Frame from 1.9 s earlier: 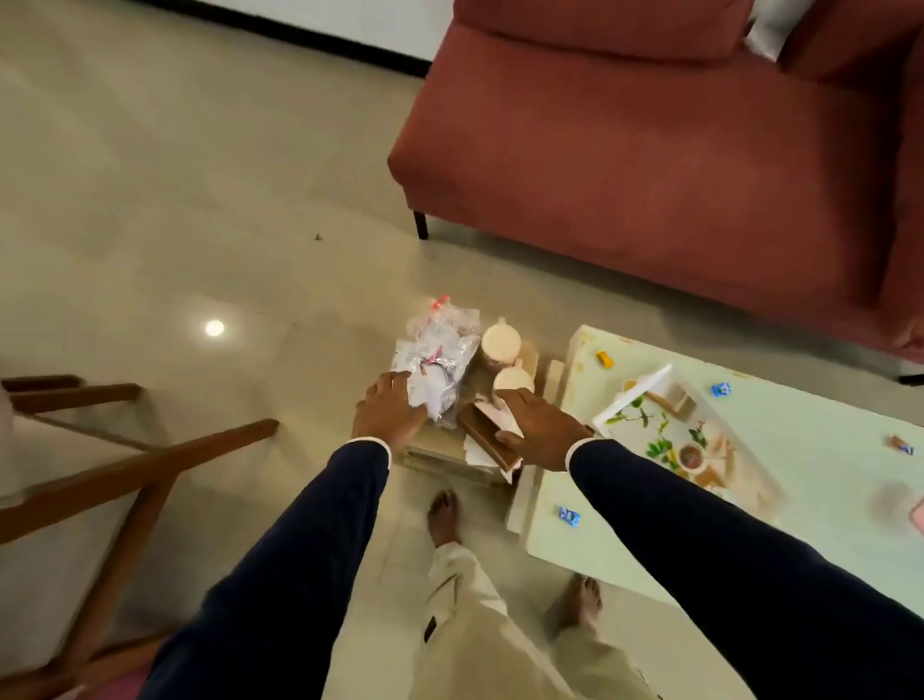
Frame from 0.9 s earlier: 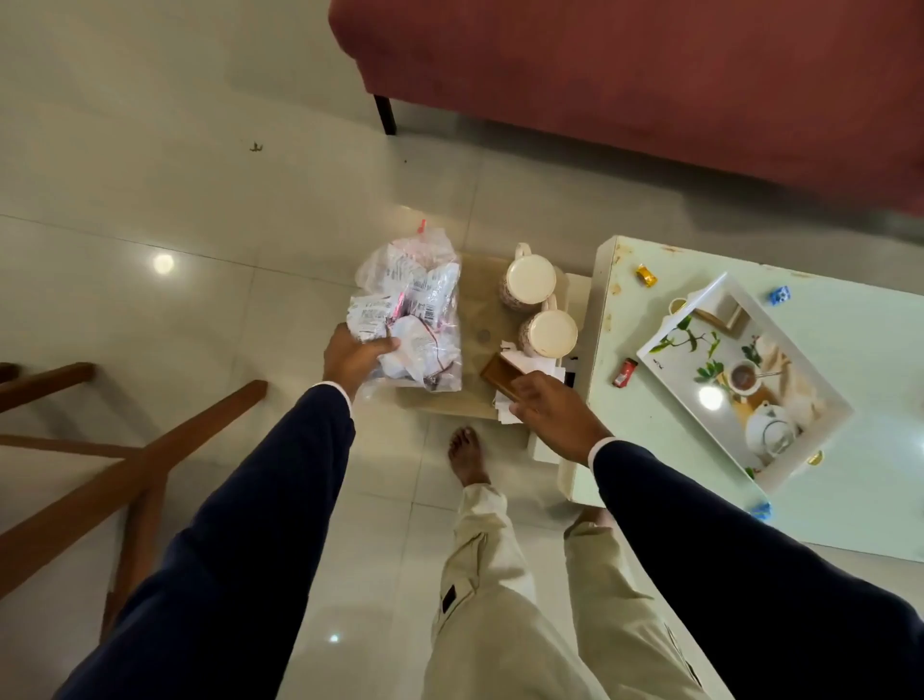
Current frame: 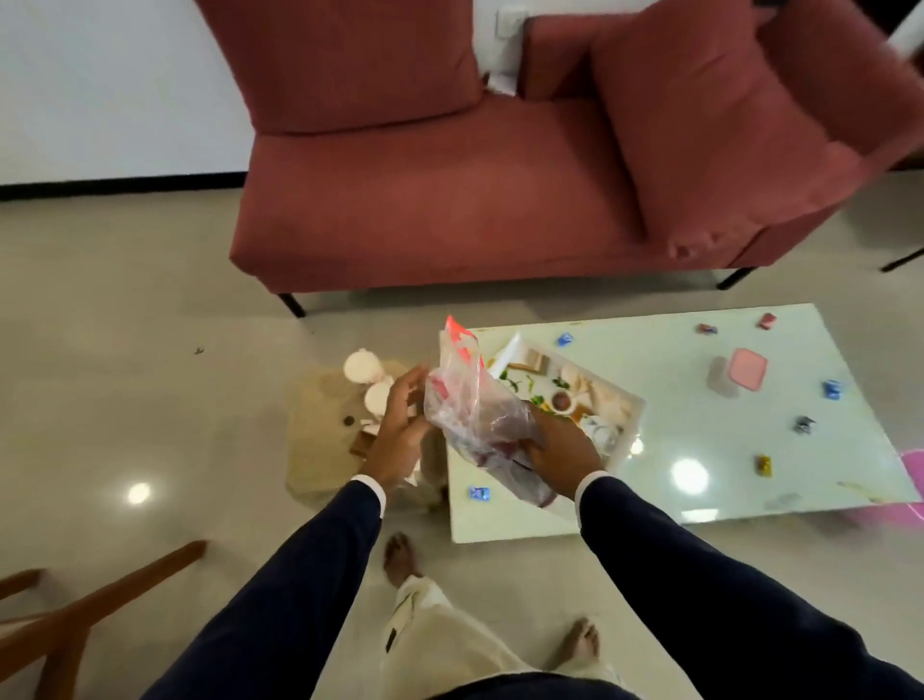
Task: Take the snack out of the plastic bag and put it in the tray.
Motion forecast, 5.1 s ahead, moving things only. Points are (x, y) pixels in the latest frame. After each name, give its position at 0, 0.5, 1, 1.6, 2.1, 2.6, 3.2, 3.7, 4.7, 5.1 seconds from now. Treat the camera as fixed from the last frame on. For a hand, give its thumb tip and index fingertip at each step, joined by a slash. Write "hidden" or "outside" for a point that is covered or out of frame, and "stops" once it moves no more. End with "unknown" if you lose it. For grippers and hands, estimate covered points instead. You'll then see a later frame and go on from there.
clear zip bag with red seal: (481, 416) (685, 475) (776, 514) (845, 400) (855, 388) (866, 277) (849, 328) (886, 211) (887, 194) (905, 226)
left hand: (438, 414)/(433, 371) (690, 440)/(698, 441) (826, 408)/(854, 430) (811, 310)/(835, 304) (867, 268)/(900, 264) (842, 220)/(877, 215) (808, 300)/(817, 303) (678, 322)/(682, 336) (742, 265)/(735, 262) unknown
right hand: (514, 440)/(508, 413) (766, 541)/(731, 476) (854, 448)/(831, 437) (883, 327)/(862, 299) (915, 291)/(904, 283) outside (895, 231)/(862, 222) outside outside unknown

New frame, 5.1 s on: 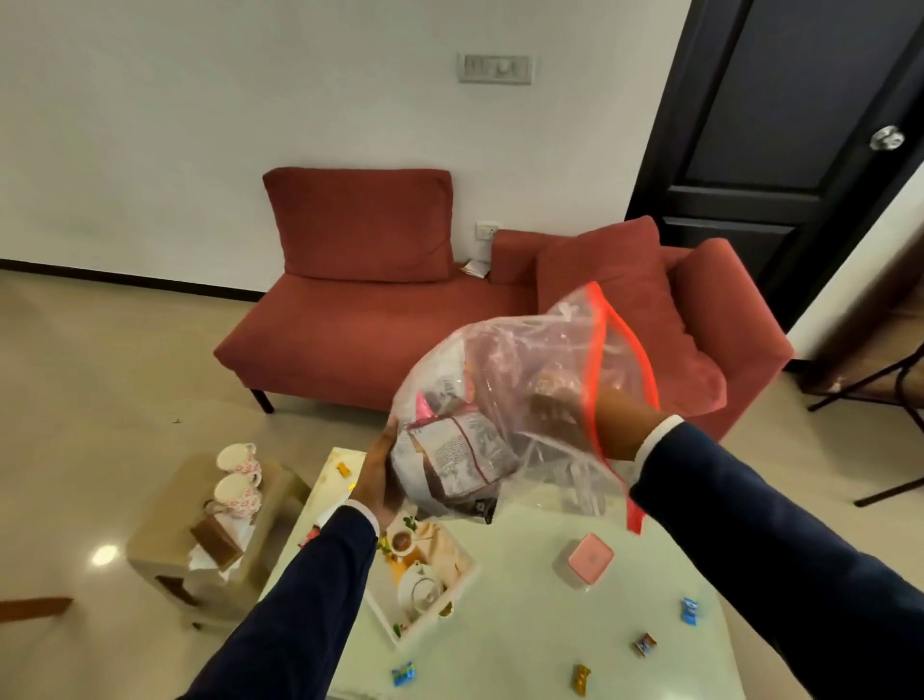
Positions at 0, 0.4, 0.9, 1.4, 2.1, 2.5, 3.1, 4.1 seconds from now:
clear zip bag with red seal: (516, 422) (530, 451) (469, 484) (382, 498) (297, 442) (302, 448) (311, 458) (297, 452)
pink snack packet: hidden hidden hidden (412, 449) (323, 346) (340, 364) (361, 388) (335, 407)

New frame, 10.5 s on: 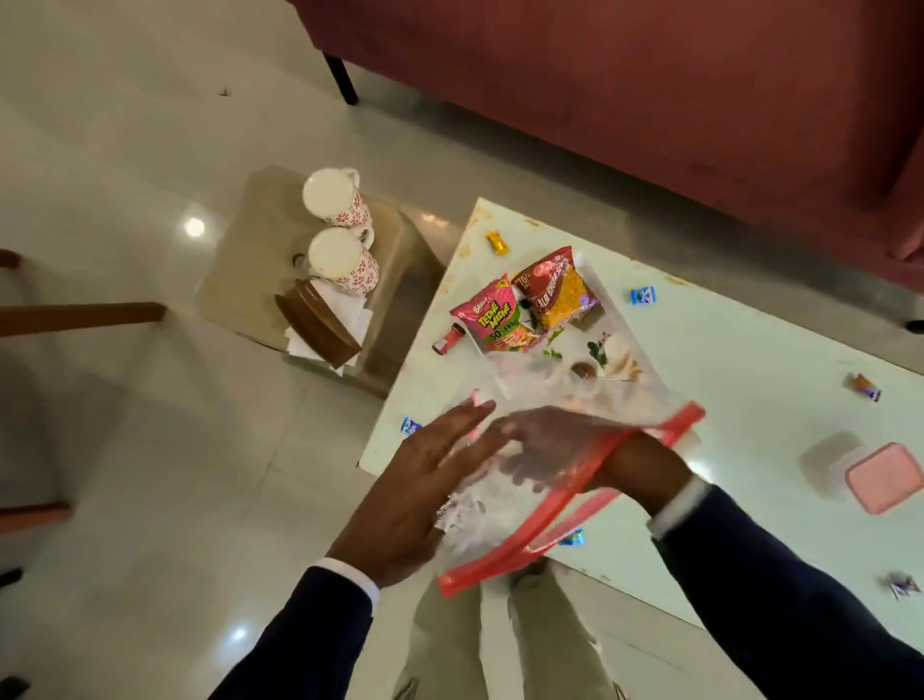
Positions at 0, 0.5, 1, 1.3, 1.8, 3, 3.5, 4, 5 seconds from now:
clear zip bag with red seal: hidden hidden (500, 487) (467, 476) (451, 435) (453, 408) (456, 450) (460, 491) (397, 456)
pink snack packet: hidden hidden hidden (475, 464) (636, 325) (575, 304) (582, 312) stops

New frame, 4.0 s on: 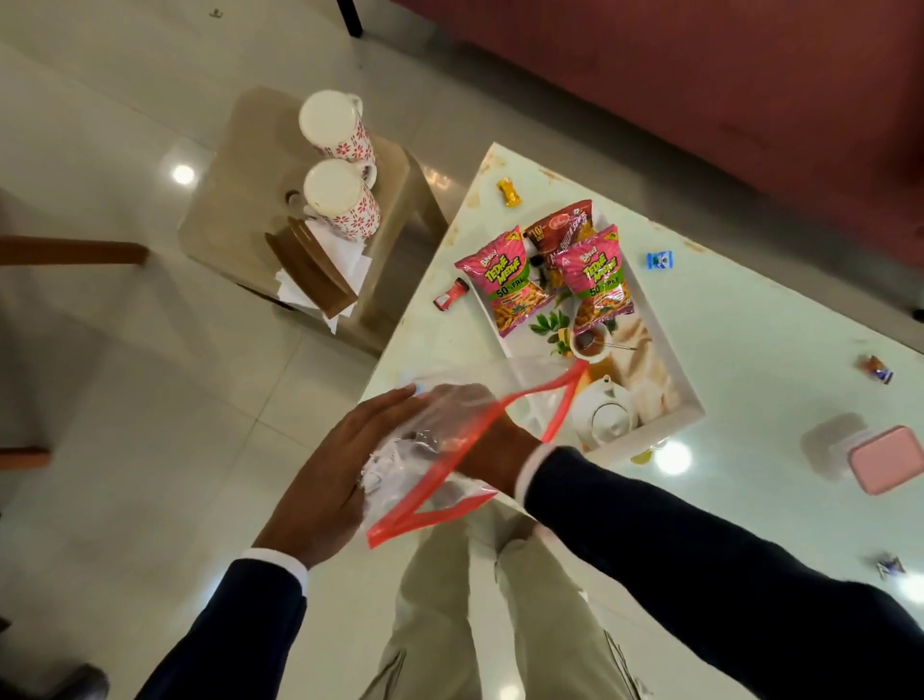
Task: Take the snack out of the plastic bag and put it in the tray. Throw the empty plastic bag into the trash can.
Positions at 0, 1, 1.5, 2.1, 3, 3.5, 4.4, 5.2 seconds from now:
clear zip bag with red seal: (462, 447) (393, 410) (403, 393) (461, 390) outside outside outside outside
left hand: (398, 444)/(413, 388) (324, 437)/(355, 418) (333, 417)/(366, 388) (337, 327)/(270, 247) outside outside outside outside
right hand: (429, 446)/(417, 418) (535, 336)/(529, 294) (541, 347)/(550, 330) (570, 383)/(577, 386) outside outside outside outside

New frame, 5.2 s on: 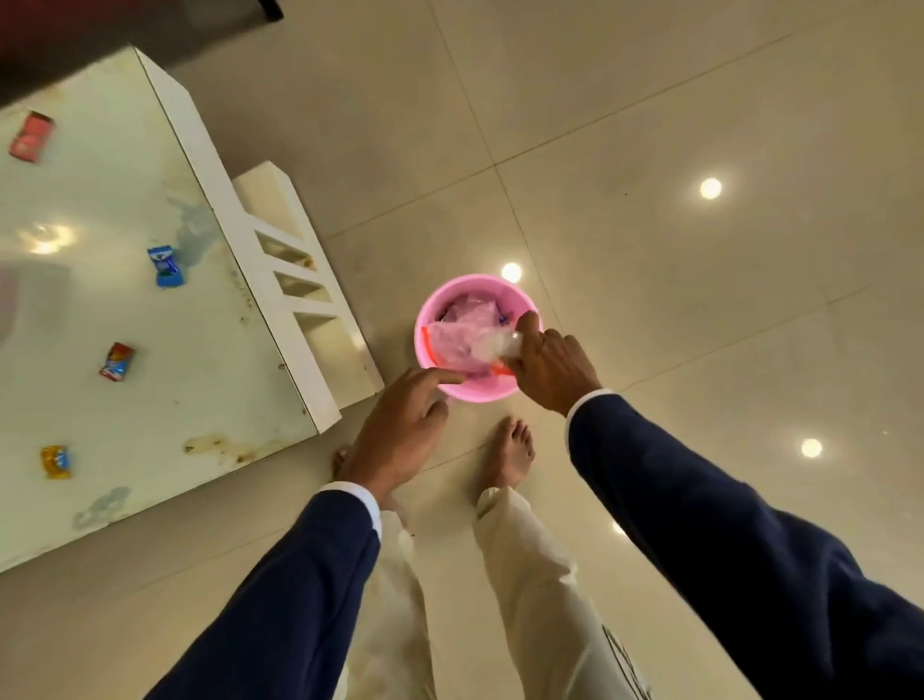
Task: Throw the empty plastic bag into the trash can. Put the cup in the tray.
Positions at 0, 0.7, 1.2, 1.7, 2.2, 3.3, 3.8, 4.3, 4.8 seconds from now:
clear zip bag with red seal: (497, 346) (464, 336) (464, 336) hidden hidden hidden hidden hidden hidden
left hand: (441, 402)/(464, 377) (412, 419)/(433, 399) (378, 467)/(368, 391) outside outside outside outside outside outside
right hand: (512, 357)/(523, 318) (494, 370)/(491, 326) (484, 414)/(468, 328) outside unknown

